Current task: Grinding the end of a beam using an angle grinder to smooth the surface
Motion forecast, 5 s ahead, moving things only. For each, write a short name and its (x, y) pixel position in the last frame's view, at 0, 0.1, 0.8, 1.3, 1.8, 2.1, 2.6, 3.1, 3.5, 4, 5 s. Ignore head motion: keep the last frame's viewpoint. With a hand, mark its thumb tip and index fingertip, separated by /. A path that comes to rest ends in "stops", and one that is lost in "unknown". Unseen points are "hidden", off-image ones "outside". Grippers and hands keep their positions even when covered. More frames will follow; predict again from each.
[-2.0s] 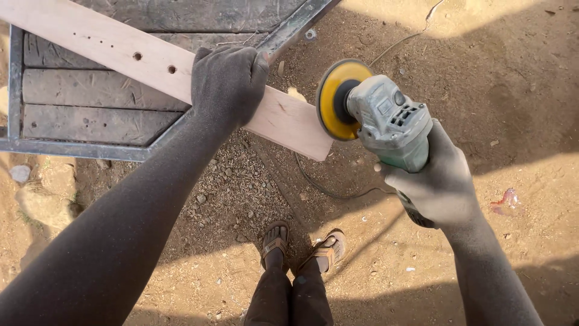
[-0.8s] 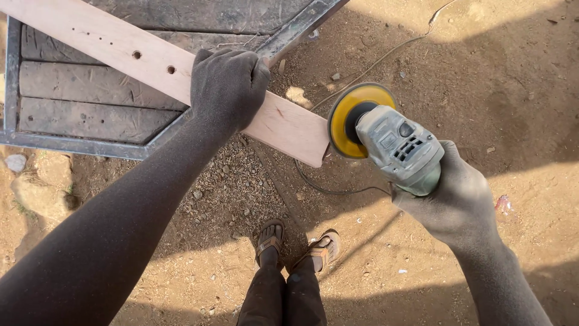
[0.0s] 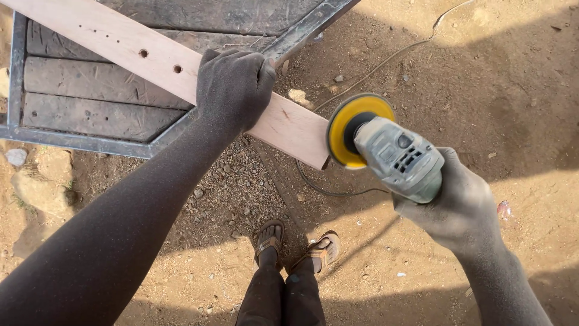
pale wooden beam with holes: (140, 53) (141, 53) (138, 77) (136, 94) (128, 81) (129, 80) (124, 78) (131, 75) (127, 76) (129, 73) (121, 51)
green angle grinder with yellow disc: (402, 160) (412, 141) (401, 228) (405, 211) (394, 149) (400, 141) (390, 145) (394, 158) (386, 171) (414, 138) (342, 222)
left hand: (269, 60)/(259, 82) (269, 61)/(258, 83) (253, 104)/(235, 110) (264, 130)/(241, 118) (254, 71)/(241, 93) (250, 73)/(239, 95) (250, 75)/(238, 95) (251, 75)/(240, 95) (252, 75)/(241, 94) (249, 77)/(237, 97) (244, 83)/(231, 98)
right hand: (399, 199)/(424, 167) (403, 177)/(442, 161) (384, 244)/(397, 230) (386, 234)/(404, 209) (380, 180)/(406, 160) (389, 176)/(411, 150) (383, 186)/(414, 151) (390, 199)/(414, 160) (388, 202)/(411, 164) (392, 166)/(414, 155) (329, 239)/(340, 222)

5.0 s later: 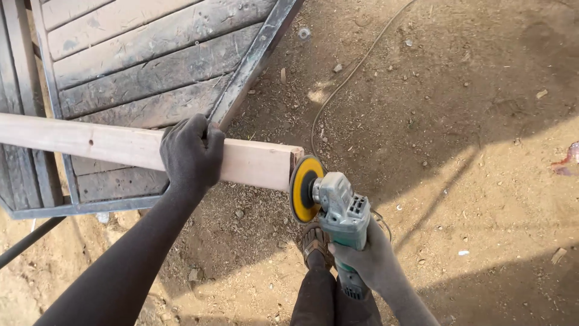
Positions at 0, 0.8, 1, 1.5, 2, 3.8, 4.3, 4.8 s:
pale wooden beam with holes: (109, 144) (106, 144) (82, 140) (40, 127) (82, 139) hidden hidden outside
green angle grinder with yellow disc: (345, 225) (346, 236) (367, 242) (388, 241) (290, 274) hidden hidden hidden
left hand: (214, 129)/(206, 145) (215, 133)/(208, 143) (213, 129)/(211, 139) (180, 100)/(159, 93) (51, 118)/(51, 136) unknown
right hand: (335, 244)/(343, 224) (333, 245)/(337, 230) (355, 255)/(358, 243) (369, 258)/(378, 235) (279, 270)/(304, 251) unknown

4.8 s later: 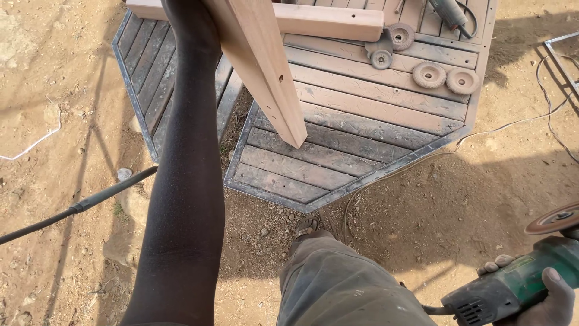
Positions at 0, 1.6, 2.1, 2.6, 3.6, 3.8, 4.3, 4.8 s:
pale wooden beam with holes: (255, 50) (265, 113) (284, 117) (338, 141) (344, 145) (342, 144) (335, 147) (346, 152)
green angle grinder with yellow disc: (525, 276) outside (475, 276) (420, 268) (406, 234) (403, 230) (404, 244) (408, 260)
left hand: outside (275, 109)/(270, 136) (343, 132)/(337, 134) (395, 149)/(380, 163) (388, 153)/(381, 166) (389, 154)/(382, 166) (381, 151)/(377, 163) (379, 151)/(372, 162)
right hand: (548, 271)/(532, 251) outside (460, 277)/(456, 272) (417, 270)/(414, 266) (406, 243)/(400, 231) (401, 241)/(395, 232) (402, 247)/(397, 243) (406, 261)/(401, 257)

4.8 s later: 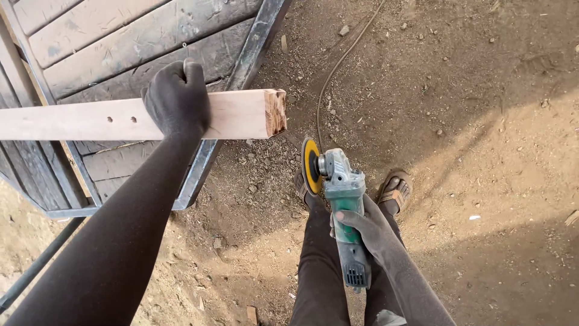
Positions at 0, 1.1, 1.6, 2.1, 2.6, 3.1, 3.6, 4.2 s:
pale wooden beam with holes: (100, 121) (91, 104) (89, 104) (80, 116) (102, 135) (128, 119) (121, 126) (112, 129)
green angle grinder with yellow disc: (345, 206) (333, 156) (332, 186) (352, 178) (335, 217) (318, 221) (324, 169) (334, 169)
left hand: (188, 64)/(194, 90) (192, 60)/(195, 88) (191, 65)/(193, 91) (190, 61)/(198, 88) (195, 62)/(206, 87) (203, 63)/(214, 69) (195, 59)/(207, 70) (196, 63)/(205, 76)
right hand: (337, 213)/(337, 203) (316, 189)/(322, 168) (325, 200)/(326, 188) (344, 171)/(337, 175) (332, 213)/(324, 210) (318, 219)/(310, 214) (320, 171)/(319, 161) (326, 177)/(327, 165)

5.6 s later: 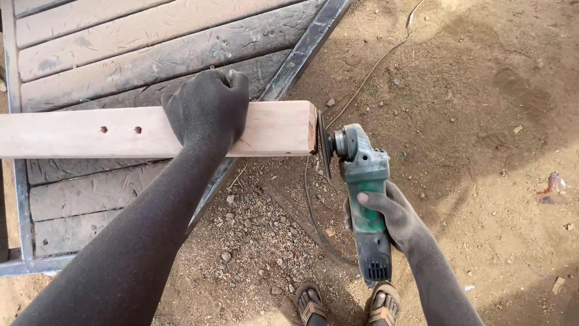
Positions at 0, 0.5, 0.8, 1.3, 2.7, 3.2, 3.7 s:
green angle grinder with yellow disc: (365, 192) (367, 208) (361, 173) (353, 145) (353, 167) (357, 169) (354, 199)
right hand: (355, 205)/(350, 195) (359, 224)/(352, 205) (350, 183)/(349, 171) (331, 162)/(341, 148) (337, 182)/(344, 164) (340, 181)/(346, 169) (346, 201)/(344, 195)

